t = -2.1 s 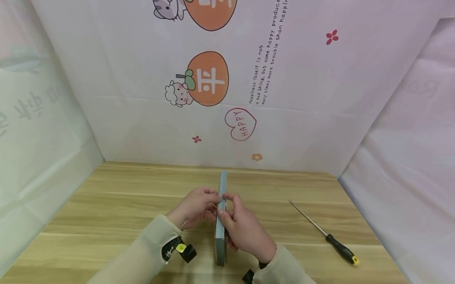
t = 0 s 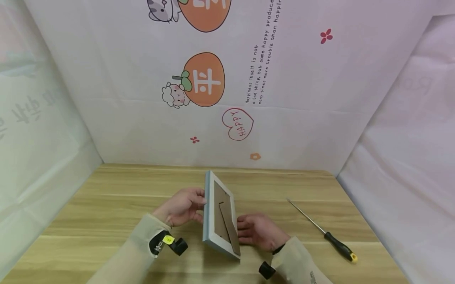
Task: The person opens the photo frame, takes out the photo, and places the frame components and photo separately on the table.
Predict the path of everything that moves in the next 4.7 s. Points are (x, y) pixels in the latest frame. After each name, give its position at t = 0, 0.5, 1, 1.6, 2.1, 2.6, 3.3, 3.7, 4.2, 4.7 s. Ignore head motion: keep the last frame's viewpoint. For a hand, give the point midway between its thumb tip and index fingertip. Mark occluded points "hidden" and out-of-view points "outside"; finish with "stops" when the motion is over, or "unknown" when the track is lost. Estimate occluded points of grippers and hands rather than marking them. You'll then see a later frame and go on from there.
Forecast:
white photo frame with brown backing: (220, 217) (227, 218) (230, 220) (231, 224) stops
left hand: (215, 201) (216, 205) (212, 205) (213, 213) (213, 222) (214, 227) (213, 233) stops
right hand: (244, 222) (250, 223) (255, 223) (257, 224) (257, 227) (257, 226) (257, 231) (257, 230) (301, 231) (340, 245)

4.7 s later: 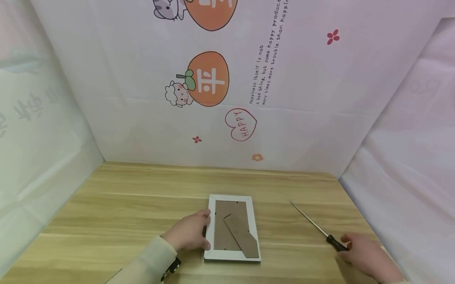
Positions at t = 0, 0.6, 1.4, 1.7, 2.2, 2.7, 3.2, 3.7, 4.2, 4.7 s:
screwdriver with black and yellow handle: (329, 237) (330, 237) (335, 215) (336, 213) (337, 214) (321, 206) (308, 206) (284, 207) (266, 205) (258, 201)
left hand: (215, 233) (214, 233) (215, 233) (215, 232) (215, 232) (215, 218) (214, 215) (215, 216) stops
right hand: (342, 248) (345, 254) (362, 218) (367, 218) (371, 220) (355, 213) (336, 208) (313, 202) (293, 196) (287, 191)

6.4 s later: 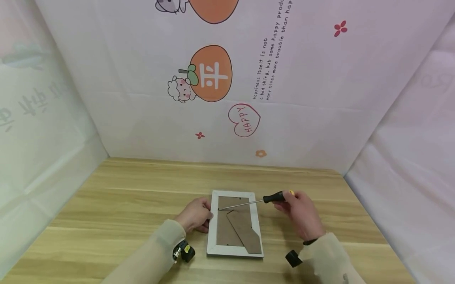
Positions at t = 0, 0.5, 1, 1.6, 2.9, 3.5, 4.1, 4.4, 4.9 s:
screwdriver with black and yellow handle: (259, 201) (254, 197) (250, 194) (243, 188) (212, 165) (214, 164) (243, 186) (252, 191) (259, 201)
right hand: (288, 193) (278, 178) (270, 174) (256, 162) (205, 161) (207, 161) (256, 168) (270, 181) (280, 197)

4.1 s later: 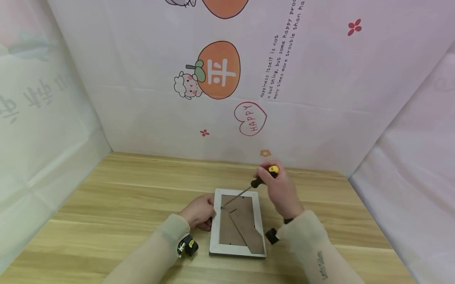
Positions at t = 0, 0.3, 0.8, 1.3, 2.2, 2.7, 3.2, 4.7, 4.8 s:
screwdriver with black and yellow handle: (252, 186) (261, 192) (267, 202) (272, 220) (319, 226) (327, 231) stops
left hand: (218, 214) (219, 213) (219, 213) (219, 213) (219, 213) (219, 213) (219, 213) (224, 203) (224, 204)
right hand: (263, 167) (277, 181) (286, 198) (291, 228) (332, 238) (343, 243) unknown

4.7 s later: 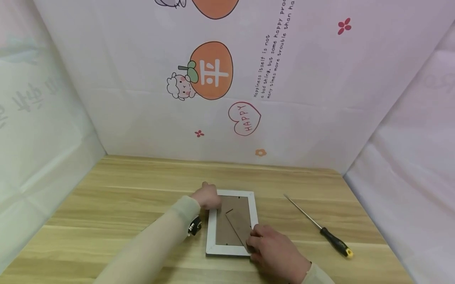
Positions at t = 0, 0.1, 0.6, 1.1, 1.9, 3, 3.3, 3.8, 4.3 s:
white photo frame with brown backing: (233, 222) (233, 222) (233, 222) (234, 222) (238, 220) (243, 224) stops
left hand: (219, 204) (220, 205) (220, 205) (219, 204) (217, 210) (217, 237) (217, 237) (215, 221) (215, 220)
right hand: (255, 253) (255, 253) (255, 253) (256, 250) (266, 234) (270, 225) (274, 239) (277, 240) (335, 240)

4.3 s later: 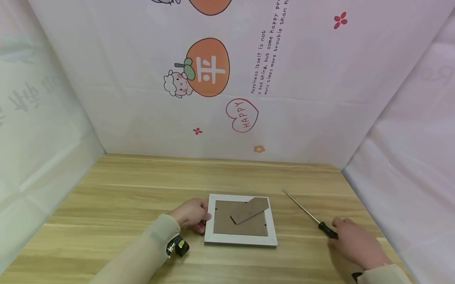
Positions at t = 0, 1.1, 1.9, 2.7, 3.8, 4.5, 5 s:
screwdriver with black and yellow handle: (321, 224) (329, 209) (329, 205) (280, 204) (260, 204) (259, 208) (257, 207)
right hand: (333, 235) (357, 215) (362, 209) (314, 199) (292, 199) (290, 203) (289, 199)

